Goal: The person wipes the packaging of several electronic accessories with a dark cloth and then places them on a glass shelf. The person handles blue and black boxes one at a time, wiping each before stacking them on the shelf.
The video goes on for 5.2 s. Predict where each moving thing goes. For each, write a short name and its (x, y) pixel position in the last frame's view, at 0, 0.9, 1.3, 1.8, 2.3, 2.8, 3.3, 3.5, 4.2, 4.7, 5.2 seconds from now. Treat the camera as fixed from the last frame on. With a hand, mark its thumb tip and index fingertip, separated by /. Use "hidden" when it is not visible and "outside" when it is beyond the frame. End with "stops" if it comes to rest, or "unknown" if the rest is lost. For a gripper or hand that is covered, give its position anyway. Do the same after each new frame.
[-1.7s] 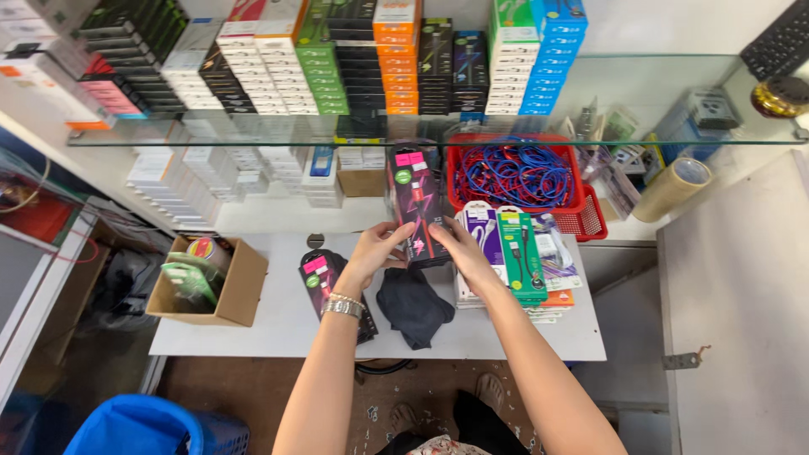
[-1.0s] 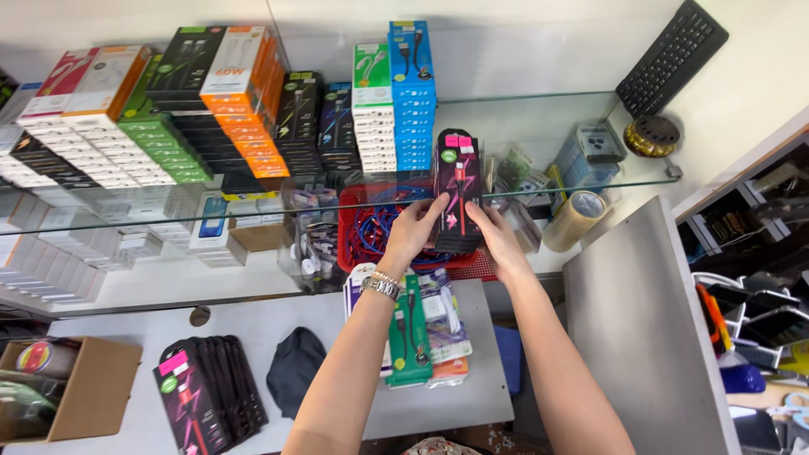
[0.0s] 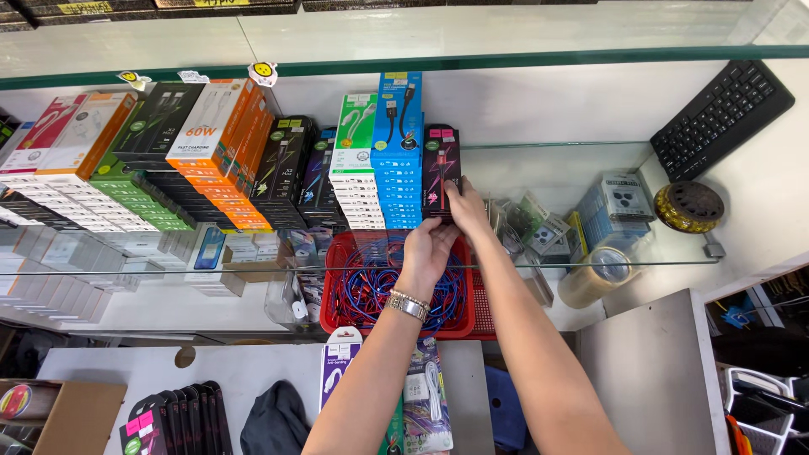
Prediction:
stack of black and pink cable boxes: (440, 172) (443, 198) stops
stack of black and pink cable boxes: (147, 432) (147, 432) (147, 432) outside (137, 446) outside (113, 432) (162, 418) (348, 355) (451, 260) (448, 189)
left hand: (436, 218)/(445, 211) (335, 295)/(344, 280) (178, 396)/(188, 380) outside outside/(135, 449) outside/(86, 454) outside/(129, 442) (134, 428)/(168, 425) (323, 365)/(337, 330) (426, 259)/(432, 238) (419, 220)/(418, 205)
right hand: (447, 180)/(452, 180) (401, 275)/(404, 262) (231, 377)/(237, 360) outside outside/(169, 426) outside/(144, 433) (119, 453)/(138, 423) (166, 431)/(171, 415) (359, 378)/(364, 344) (476, 290)/(472, 254) (469, 209)/(465, 188)

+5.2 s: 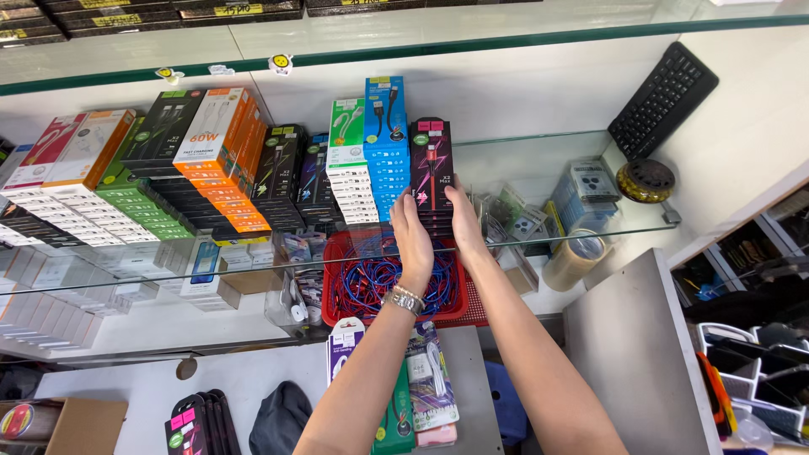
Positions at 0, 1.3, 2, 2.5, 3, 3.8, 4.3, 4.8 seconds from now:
stack of black and pink cable boxes: (431, 171) (423, 135) (421, 132) (423, 137) (427, 142) stops
stack of black and pink cable boxes: (200, 430) (200, 430) (200, 430) (200, 430) (200, 430) (200, 430) (210, 437) (180, 398)
left hand: (408, 200)/(405, 190) (411, 164)/(428, 156) (407, 161)/(413, 157) (407, 166)/(412, 161) (390, 239)/(391, 230) (150, 443)/outside (189, 453)/(206, 446) (140, 439)/(164, 417)
right hand: (451, 188)/(446, 171) (438, 148)/(436, 137) (451, 115)/(426, 128) (464, 149)/(448, 156) (424, 244)/(416, 235) (211, 405)/(224, 409) outside/(217, 452) (185, 416)/(201, 397)

